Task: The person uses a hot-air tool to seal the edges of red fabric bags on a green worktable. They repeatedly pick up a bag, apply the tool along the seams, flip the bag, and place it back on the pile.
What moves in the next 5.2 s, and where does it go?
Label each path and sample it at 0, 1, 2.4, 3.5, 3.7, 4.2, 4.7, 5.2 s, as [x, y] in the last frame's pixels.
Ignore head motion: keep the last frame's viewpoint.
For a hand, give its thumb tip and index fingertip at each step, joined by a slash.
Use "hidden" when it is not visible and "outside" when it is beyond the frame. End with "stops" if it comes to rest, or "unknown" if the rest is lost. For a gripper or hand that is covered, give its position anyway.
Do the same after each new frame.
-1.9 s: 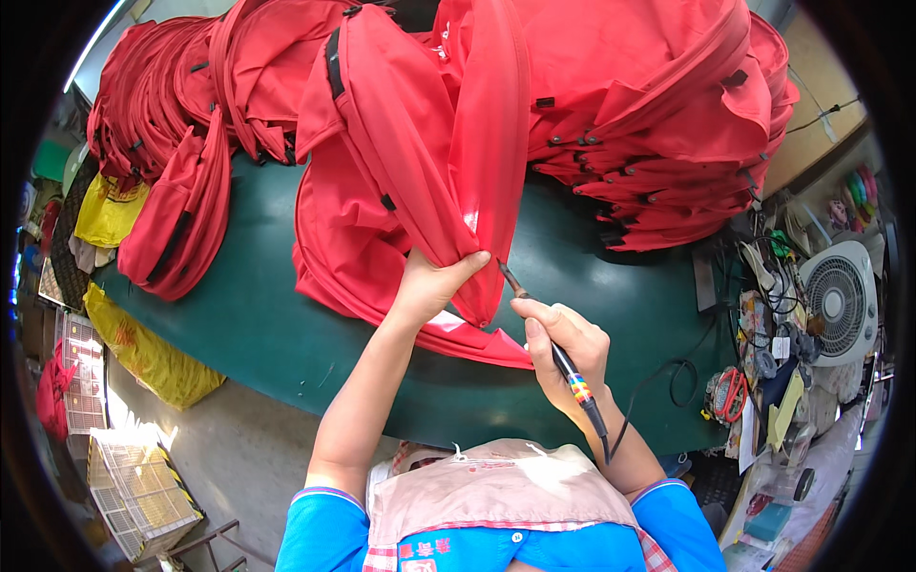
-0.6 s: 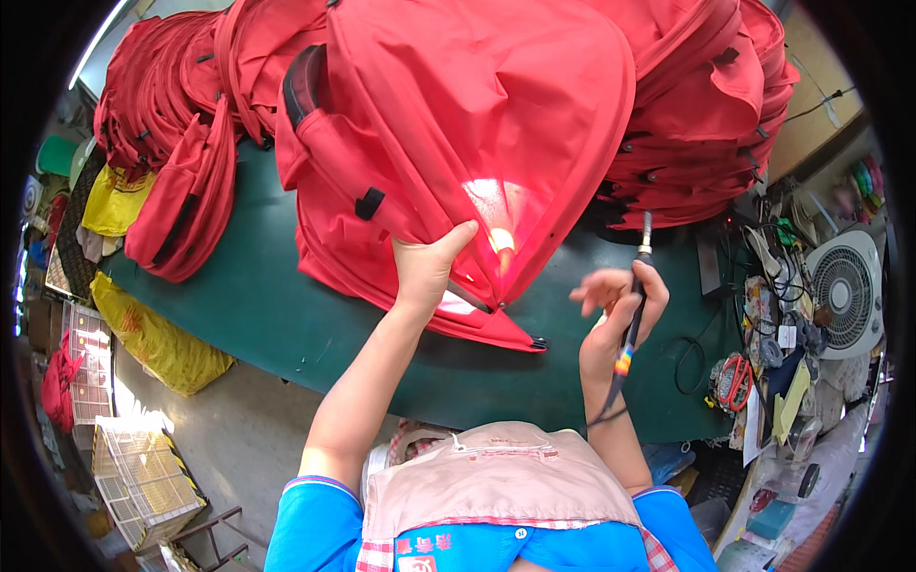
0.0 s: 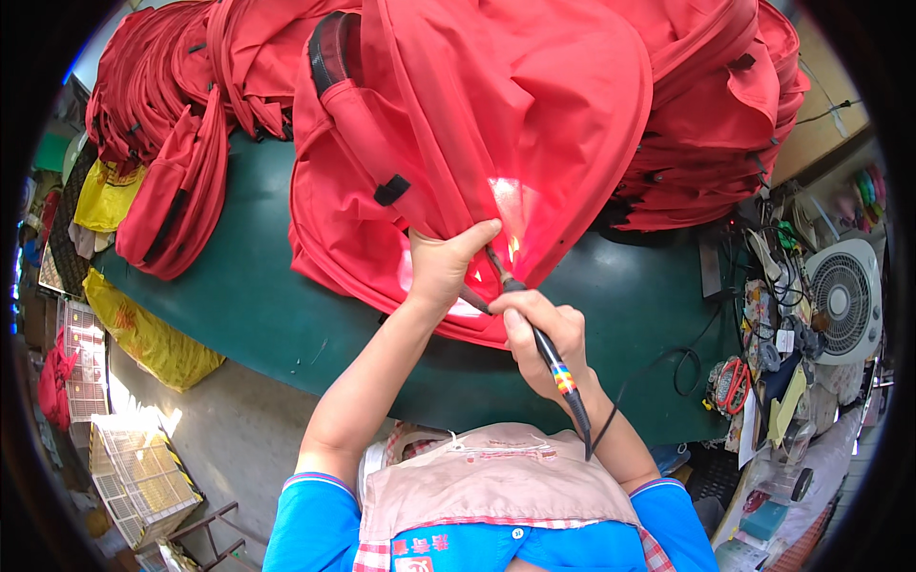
black soldering iron with rainbow band: [541, 340] outside outside [548, 369] [573, 279] [564, 263] [555, 367] [618, 297]
red fabric canopy bag with bear print: [479, 129] [398, 78] [422, 94] [442, 113] [448, 124] [437, 134] [440, 143] [439, 142]
left hand: [494, 221]/[471, 191] [253, 270]/[229, 262] [455, 259]/[431, 216] [466, 235]/[462, 218] [490, 253]/[478, 225] [479, 255]/[454, 219] [483, 254]/[464, 224] [489, 256]/[470, 224]

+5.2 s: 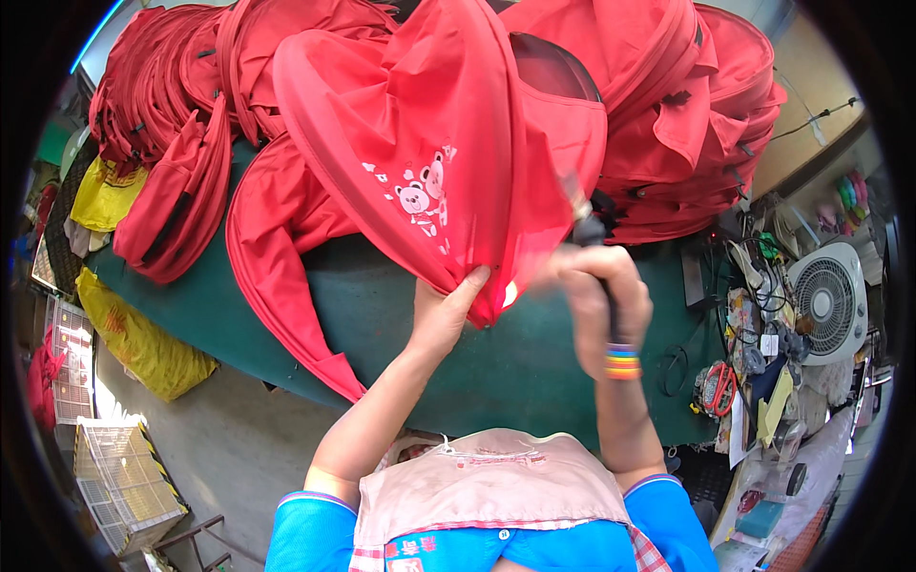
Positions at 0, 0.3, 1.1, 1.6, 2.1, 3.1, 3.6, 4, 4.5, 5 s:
black soldering iron with rainbow band: [605, 293] [560, 224] [530, 330] [693, 319] [705, 332] [558, 259] [742, 278] [559, 149] [586, 320] [580, 287]
red fabric canopy bag with bear print: [447, 154] [432, 147] [477, 141] [502, 114] [660, 16] [654, 38] stops
red fabric canopy bag with bear print: [279, 236] [279, 236] [279, 236] [279, 236] [279, 236] [309, 129] [475, 63] [423, 112] [432, 125] [440, 132]
left hand: [484, 264]/[466, 235] [411, 264]/[403, 246] [479, 234]/[469, 232] [554, 218]/[538, 186] [706, 39]/[698, 40] [437, 249]/[368, 239] [390, 236]/[334, 204] [462, 239]/[462, 209] [500, 239]/[486, 207] [502, 252]/[487, 215]
right hand: [565, 272]/[561, 269] [532, 202]/[540, 200] [493, 302]/[483, 292] [707, 302]/[672, 290] [713, 317]/[685, 309] [479, 276]/[516, 243] [706, 214]/[727, 244] [525, 137]/[547, 137] [571, 310]/[561, 280] [552, 257]/[535, 260]

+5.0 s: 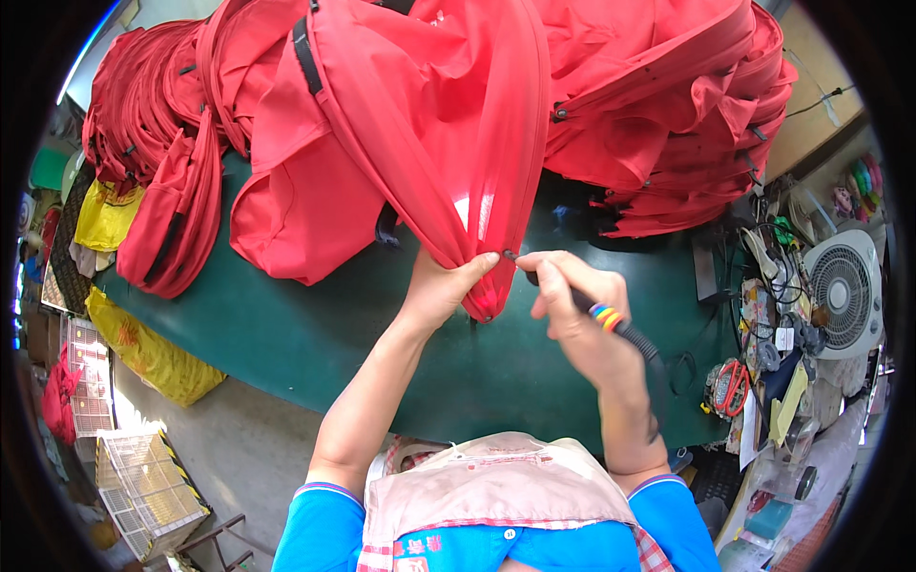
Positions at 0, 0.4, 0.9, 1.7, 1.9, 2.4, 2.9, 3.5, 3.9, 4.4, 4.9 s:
black soldering iron with rainbow band: [577, 297] [582, 287] [604, 311] [590, 331] [672, 163] outside [517, 56] [571, 221] [539, 381] [546, 284] [532, 416]
red fabric canopy bag with bear print: [415, 136] [430, 163] [445, 156] [449, 163] [434, 163] [352, 186] [403, 133] [441, 138] [447, 150] stops
left hand: [495, 257]/[479, 216] [472, 304]/[460, 266] [464, 274]/[425, 228] [490, 273]/[468, 242] [470, 302]/[439, 250] [205, 322]/[169, 326] [362, 238]/[390, 202] [458, 266]/[441, 227] [465, 269]/[452, 237] [462, 292]/[451, 259] [470, 291]/[459, 261]
right hand: [544, 266]/[528, 267] [536, 266]/[569, 276] [580, 289]/[599, 285] [544, 325]/[529, 336] [611, 127]/[589, 121] outside [486, 39]/[486, 10] [530, 205]/[542, 184] [500, 358]/[496, 341] [513, 271]/[519, 274] [512, 385]/[498, 378]

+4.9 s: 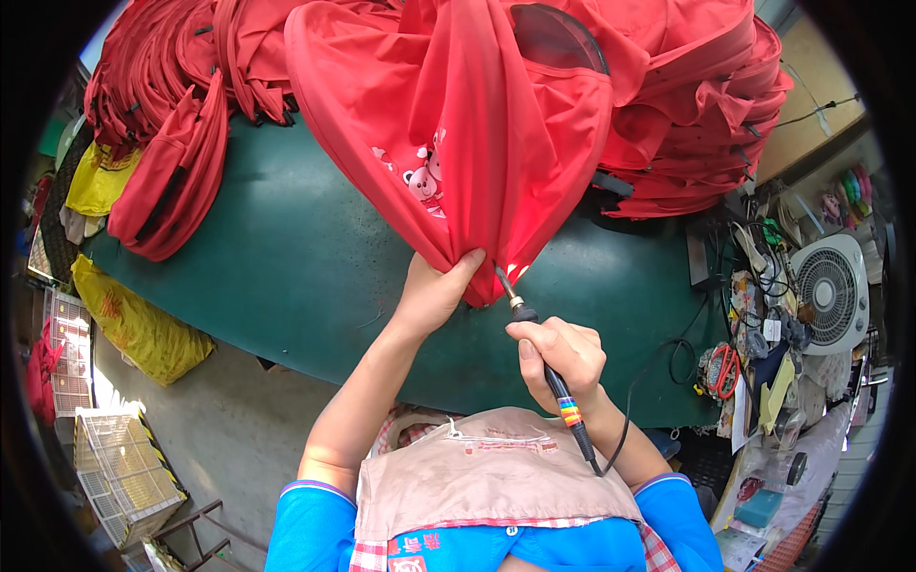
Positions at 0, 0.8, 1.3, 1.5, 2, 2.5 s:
black soldering iron with rainbow band: [548, 369] [643, 330] [616, 228] [537, 336] [513, 334] [716, 298]
red fabric canopy bag with bear print: [455, 136] [461, 129] [443, 119] [458, 119] [475, 112] [499, 80]
left hand: [482, 250]/[470, 224] [489, 247]/[473, 221] [430, 231]/[426, 214] [461, 213]/[456, 198] [471, 215]/[464, 214] [530, 169]/[500, 125]
right hand: [527, 338]/[515, 328] [602, 302]/[604, 279] [567, 206]/[595, 184] [505, 317]/[499, 289] [490, 293]/[477, 280] [731, 282]/[694, 261]

